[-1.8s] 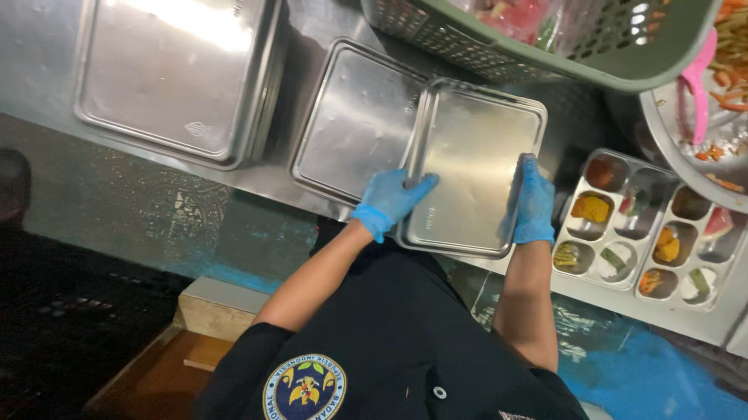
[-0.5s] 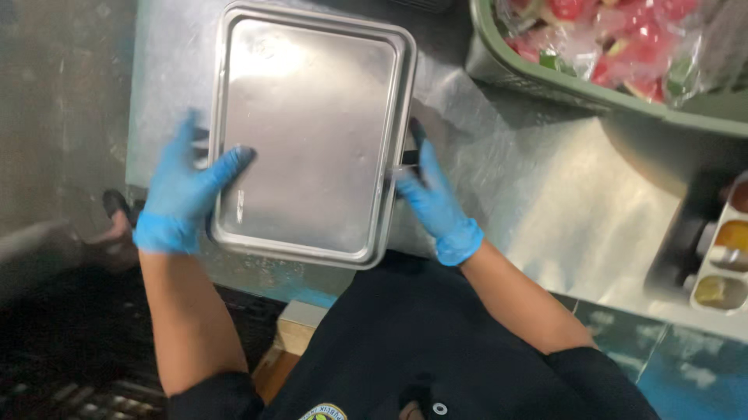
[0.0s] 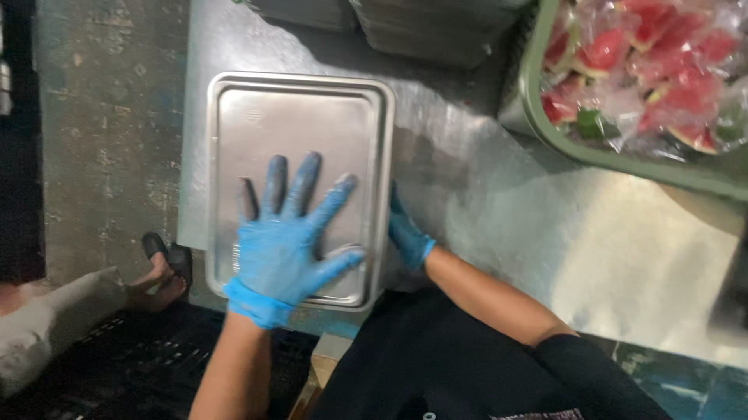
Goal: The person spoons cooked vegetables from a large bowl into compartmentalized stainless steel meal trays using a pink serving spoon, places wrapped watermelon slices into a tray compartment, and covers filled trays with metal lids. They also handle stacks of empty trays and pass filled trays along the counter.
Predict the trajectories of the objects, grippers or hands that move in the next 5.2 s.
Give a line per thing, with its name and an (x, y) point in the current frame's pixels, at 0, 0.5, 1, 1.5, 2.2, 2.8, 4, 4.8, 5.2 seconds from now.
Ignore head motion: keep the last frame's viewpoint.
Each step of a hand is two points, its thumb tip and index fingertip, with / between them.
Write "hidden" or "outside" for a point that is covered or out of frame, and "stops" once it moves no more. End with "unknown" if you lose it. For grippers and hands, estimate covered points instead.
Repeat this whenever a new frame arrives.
steel meal tray with lid: (298, 189) (160, 130) stops
small stack of steel lids: hidden outside outside outside (731, 319) outside (634, 250) outside outside
filled compartment meal tray: outside outside outside outside outside outside (605, 259) (621, 254) (621, 254)
left hand: (362, 255)/(346, 183) (251, 201)/(224, 126) (250, 190)/(220, 113) (234, 170)/(178, 95) (606, 346)/(605, 290) (720, 294)/(707, 290) (560, 243)/(533, 225) outside outside
right hand: (372, 198)/(370, 179) (387, 94)/(395, 72) outside outside outside outside (646, 263)/(641, 254) outside outside

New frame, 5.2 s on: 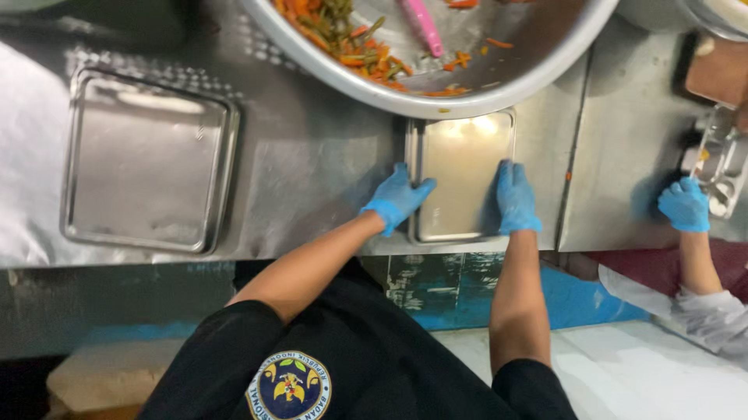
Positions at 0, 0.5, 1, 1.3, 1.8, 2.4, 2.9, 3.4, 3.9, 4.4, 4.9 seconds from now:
small stack of steel lids: (465, 175) (390, 164) (472, 204) (540, 207) (416, 193) (410, 175) stops
filled compartment meal tray: (458, 175) (384, 169) (366, 177) (367, 177) (144, 159) (131, 167) outside outside outside hidden hidden
steel tray lid: hidden hidden (369, 175) (368, 175) (142, 157) (123, 165) outside outside outside hidden hidden
wrapped watermelon slice: hidden hidden hidden hidden hidden hidden hidden hidden outside (259, 176) (361, 312)
wrapped watermelon slice: hidden hidden hidden hidden hidden hidden hidden hidden outside (219, 209) (326, 343)
left hand: (433, 185)/(400, 165) (349, 168)/(323, 146) (362, 195)/(328, 159) (338, 198)/(325, 182) (85, 189)/(69, 162) (66, 203)/(54, 160) outside outside outside outside outside
right hand: (504, 157)/(510, 161) (434, 153)/(429, 155) (515, 210)/(501, 196) (572, 227)/(574, 230) (425, 242)/(421, 237) (183, 203)/(205, 177) outside outside outside (224, 211)/(251, 158) (334, 338)/(357, 310)

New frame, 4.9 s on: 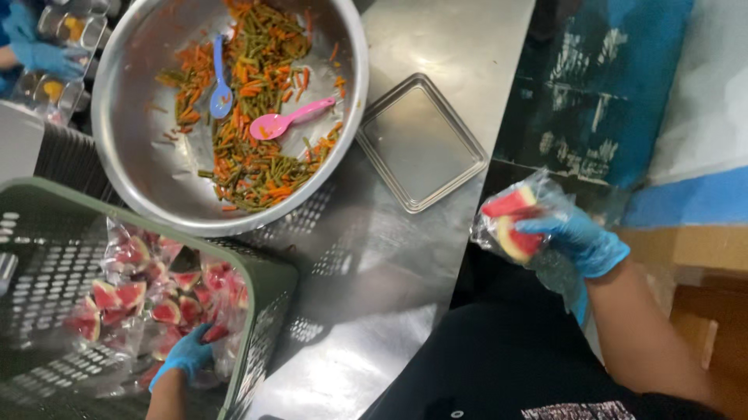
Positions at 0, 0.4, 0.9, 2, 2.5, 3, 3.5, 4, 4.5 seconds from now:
wrapped watermelon slice: (510, 202) (530, 198) (480, 156) outside outside stops
wrapped watermelon slice: (520, 237) (534, 236) (505, 187) outside outside outside outside stops
wrapped watermelon slice: hidden hidden (236, 343) (460, 43) outside outside outside outside outside
left hand: (227, 344)/(217, 318) (226, 326)/(215, 294) (300, 290)/(245, 285) (444, 59)/(435, 62) outside outside outside outside outside
right hand: (520, 229)/(504, 205) (535, 221)/(522, 201) (499, 179)/(479, 156) outside outside outside outside outside outside

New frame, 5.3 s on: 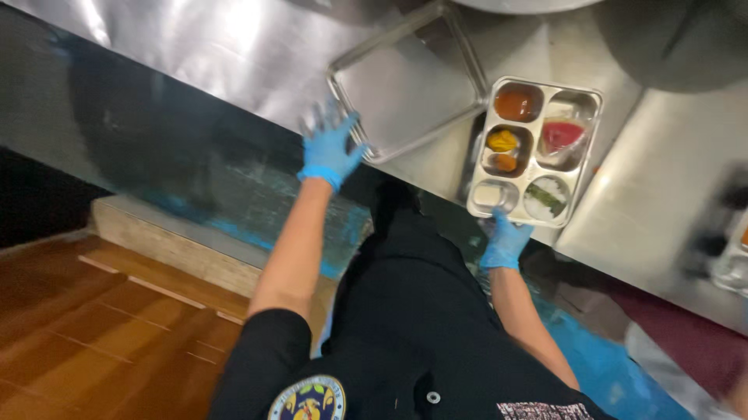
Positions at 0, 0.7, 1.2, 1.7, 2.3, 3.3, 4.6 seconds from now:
small stack of steel lids: (407, 82) outside outside stops
filled compartment meal tray: (534, 152) (316, 30) stops
pink serving spoon: hidden hidden outside outside outside outside (318, 82)
left hand: (367, 148)/(349, 111) (258, 80)/(223, 63) (228, 100)/(200, 83) (246, 119)/(249, 125) (278, 109)/(275, 122) (276, 102)/(280, 116) (214, 71)/(201, 56)
right hand: (499, 201)/(517, 196) (349, 155)/(353, 142) outside outside outside outside (341, 105)/(333, 82)

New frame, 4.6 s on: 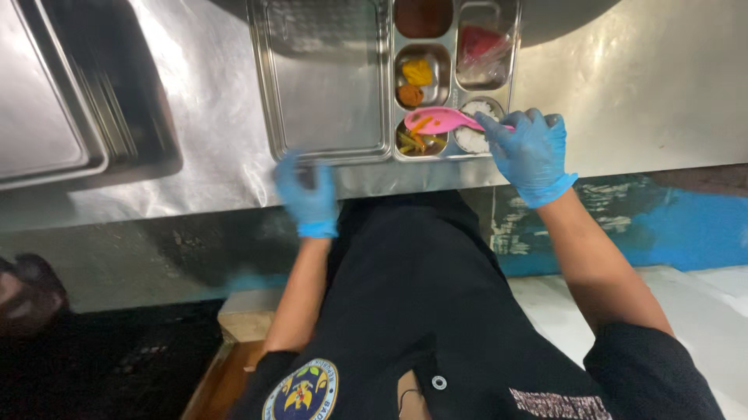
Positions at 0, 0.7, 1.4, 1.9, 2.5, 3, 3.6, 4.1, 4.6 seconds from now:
small stack of steel lids: (325, 70) (244, 108) (245, 83) (271, 80) stops
filled compartment meal tray: hidden hidden outside outside outside outside (592, 70) (569, 71) (569, 71)
pink serving spoon: (453, 120) outside outside outside outside outside outside outside outside
left hand: (328, 162)/(306, 154) (217, 173)/(199, 165) (204, 140)/(175, 127) (329, 176)/(294, 167) (736, 102)/(724, 95) (703, 96)/(686, 102) (509, 148)/(488, 137) (481, 167)/(476, 163) (557, 118)/(554, 112)
right hand: (494, 133)/(480, 114) outside outside outside outside outside outside outside outside

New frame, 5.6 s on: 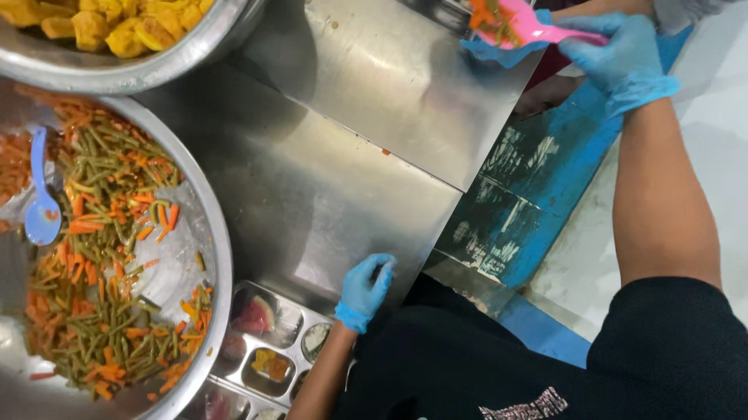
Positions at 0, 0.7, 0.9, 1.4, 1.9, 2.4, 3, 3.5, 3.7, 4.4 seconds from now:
pink serving spoon: (528, 27) outside outside outside (325, 210) (294, 315) (291, 302) (297, 321) (295, 350) (301, 348)
left hand: (389, 265)/(390, 259) (352, 280)/(354, 271) (348, 282)/(350, 273) (348, 281)/(348, 273) (361, 198)/(372, 185) (323, 290)/(337, 276) (321, 283)/(332, 269) (329, 300)/(340, 285) (328, 321)/(336, 305) (335, 324)/(346, 308)
right hand: (570, 50)/(566, 28) outside outside (573, 13)/outside (390, 200)/(385, 176) outside (508, 2)/outside (484, 43)/(488, 24) (458, 31)/outside (490, 10)/outside

